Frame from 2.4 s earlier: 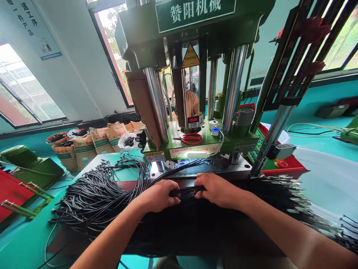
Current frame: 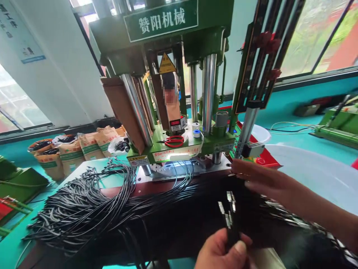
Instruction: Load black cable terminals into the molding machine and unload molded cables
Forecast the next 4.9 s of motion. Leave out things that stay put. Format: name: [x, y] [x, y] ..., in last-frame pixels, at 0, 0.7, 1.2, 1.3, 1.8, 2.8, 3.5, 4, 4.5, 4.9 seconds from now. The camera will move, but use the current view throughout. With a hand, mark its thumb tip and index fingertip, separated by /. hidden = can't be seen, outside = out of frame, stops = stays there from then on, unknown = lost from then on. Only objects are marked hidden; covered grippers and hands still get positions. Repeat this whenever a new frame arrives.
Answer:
bunch of black cables with metal terminals: [231, 223] [211, 223] [205, 225] [204, 224] [212, 224] [213, 224] [216, 217] [216, 217] [214, 215] [213, 219]
slotted metal jig bar: [171, 177] [178, 176] [193, 164] [205, 163] [223, 198] [229, 196] [220, 198] [220, 200] [226, 200] [230, 205]
left hand: [246, 244]/[250, 243] [222, 225]/[219, 221] [221, 228]/[213, 226] [223, 227]/[213, 224] [234, 223]/[228, 229] [230, 226]/[227, 226] [235, 218]/[231, 231] [235, 219]/[230, 231] [227, 212]/[226, 217] [224, 211]/[225, 217]
right hand: [243, 188]/[229, 168] [202, 177]/[198, 174] [205, 177]/[201, 172] [218, 180]/[211, 175] [243, 212]/[230, 203] [248, 213]/[236, 201] [241, 212]/[228, 201] [241, 215]/[228, 202] [244, 214]/[233, 202] [245, 215]/[233, 206]

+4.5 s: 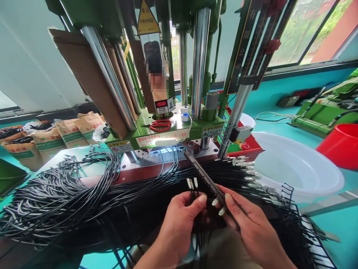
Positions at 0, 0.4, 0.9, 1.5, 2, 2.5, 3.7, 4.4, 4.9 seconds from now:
bunch of black cables with metal terminals: [196, 198] [195, 202] [198, 204] [200, 206] [206, 208] [207, 210] [208, 214] [212, 214] [212, 224]
slotted metal jig bar: [209, 183] [212, 187] [208, 190] [217, 193] [213, 192] [212, 194] [213, 195] [218, 192] [214, 199]
left hand: [208, 195]/[208, 199] [206, 194]/[207, 199] [210, 201]/[209, 205] [200, 195]/[199, 194] [207, 194]/[207, 203] [205, 194]/[206, 203] [205, 194]/[203, 198] [189, 188]/[187, 190] [196, 196]/[194, 203]
right hand: [225, 196]/[215, 185] [226, 196]/[215, 188] [223, 199]/[211, 190] [231, 201]/[219, 191] [228, 202]/[216, 192] [227, 204]/[215, 195] [230, 205]/[216, 196] [238, 204]/[223, 194] [234, 209]/[220, 200]

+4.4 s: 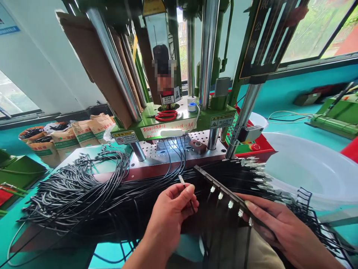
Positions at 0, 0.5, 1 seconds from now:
bunch of black cables with metal terminals: [219, 213] [219, 223] [219, 225]
slotted metal jig bar: [226, 193] [222, 199] [221, 201]
left hand: [196, 186]/[194, 188] [203, 195]/[201, 202] [203, 196]/[202, 202]
right hand: [247, 205]/[231, 194] [243, 209]/[227, 200] [241, 213]/[227, 202]

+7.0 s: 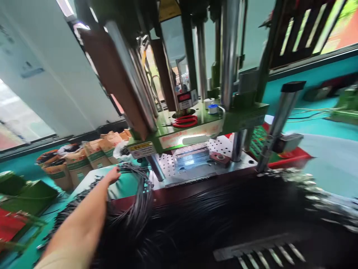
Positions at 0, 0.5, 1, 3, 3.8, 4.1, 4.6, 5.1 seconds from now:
bunch of black cables with metal terminals: [271, 262] [271, 262] outside [200, 171] [200, 170] [200, 169] [201, 169] [201, 172]
slotted metal jig bar: [257, 247] [257, 247] [263, 238] hidden hidden hidden hidden hidden

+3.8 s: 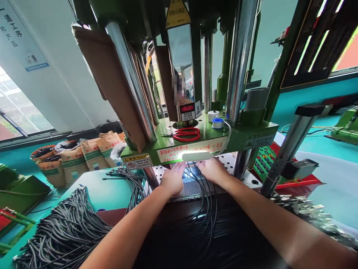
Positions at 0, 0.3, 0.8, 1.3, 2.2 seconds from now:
left hand: [180, 178]/[187, 167] [181, 178]/[188, 165] [185, 180]/[196, 163] [188, 182]/[197, 164] [185, 187]/[186, 165]
right hand: [198, 163]/[197, 165] [204, 163]/[203, 162] [203, 165]/[201, 161] [204, 168]/[201, 166] [193, 170]/[195, 166]

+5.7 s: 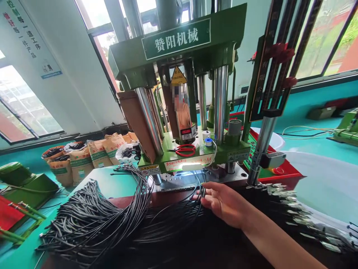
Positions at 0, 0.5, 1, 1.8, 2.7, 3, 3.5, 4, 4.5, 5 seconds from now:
bunch of black cables with metal terminals: [197, 194] [177, 196] [162, 182] stops
bunch of black cables with metal terminals: hidden hidden hidden [175, 214] [175, 215] [173, 215] [175, 212] [200, 202] [217, 222] [263, 249]
right hand: [203, 185]/[198, 188] [193, 191]/[189, 186] [196, 220]/[189, 208] [186, 218]/[185, 217] [183, 216]/[182, 216] [183, 216]/[180, 216] [185, 219]/[184, 210] [290, 192]/[271, 191] [314, 192]/[284, 187] [292, 253]/[243, 218]

